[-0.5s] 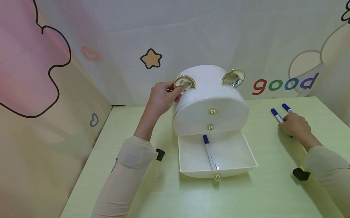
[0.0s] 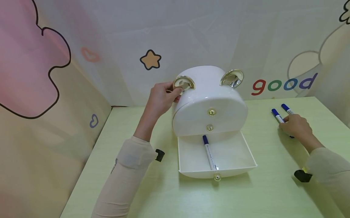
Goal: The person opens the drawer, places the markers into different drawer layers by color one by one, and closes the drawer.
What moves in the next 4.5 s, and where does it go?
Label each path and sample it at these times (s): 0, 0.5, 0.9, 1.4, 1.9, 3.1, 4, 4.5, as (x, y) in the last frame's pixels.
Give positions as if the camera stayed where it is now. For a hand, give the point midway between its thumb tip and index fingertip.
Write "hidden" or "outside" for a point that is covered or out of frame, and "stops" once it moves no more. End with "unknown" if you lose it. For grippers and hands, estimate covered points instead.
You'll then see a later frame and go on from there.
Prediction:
white marker with blue cap: hidden (284, 126) (284, 126) (281, 126) (280, 127) (276, 140) (268, 149) (263, 152)

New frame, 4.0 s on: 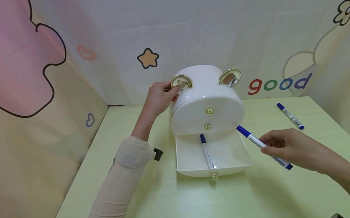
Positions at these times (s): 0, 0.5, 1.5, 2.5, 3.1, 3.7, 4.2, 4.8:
white marker with blue cap: (264, 147) (260, 150) (242, 149) (228, 146) (224, 146) (206, 152) stops
right hand: (255, 145) (251, 149) (234, 147) (222, 144) (218, 143) (219, 144) (223, 141) (236, 134)

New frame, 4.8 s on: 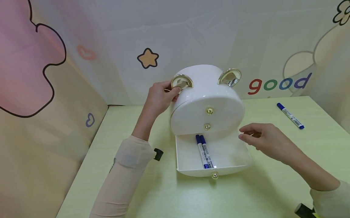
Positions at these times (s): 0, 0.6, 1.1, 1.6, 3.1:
right hand: (236, 133) (254, 127) (266, 123) (278, 118) (301, 112)

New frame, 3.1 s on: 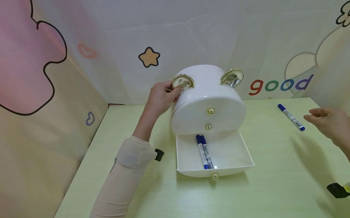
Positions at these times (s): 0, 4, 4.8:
right hand: (302, 114) (286, 117) unknown

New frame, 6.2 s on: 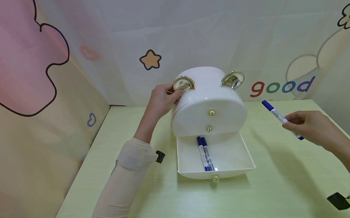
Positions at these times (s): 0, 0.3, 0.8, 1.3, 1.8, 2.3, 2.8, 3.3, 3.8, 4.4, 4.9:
white marker with blue cap: (283, 120) (283, 122) (284, 128) (282, 134) (278, 141) (272, 146) (265, 151) (257, 153) (248, 150) (236, 148) (228, 147)
right hand: (278, 123) (279, 125) (279, 131) (277, 136) (273, 144) (267, 149) (261, 153) (253, 155) (244, 151) (233, 149) (224, 147)

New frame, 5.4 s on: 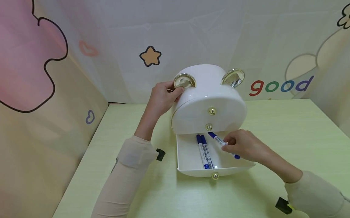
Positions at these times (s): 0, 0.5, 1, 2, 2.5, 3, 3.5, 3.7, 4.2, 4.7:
white marker with blue cap: (224, 145) (212, 151) (212, 151) (212, 151) (212, 151) (212, 151) (212, 151) (212, 151) (211, 148) (210, 145)
white drawer with gold knob: (215, 156) (215, 156) (215, 156) (215, 156) (215, 156) (215, 156) (215, 156) (215, 156) (214, 152) (212, 149)
right hand: (220, 145) (217, 145) (219, 145) (230, 157) (222, 173) (216, 176) (212, 173) (212, 172) (211, 166) (211, 160)

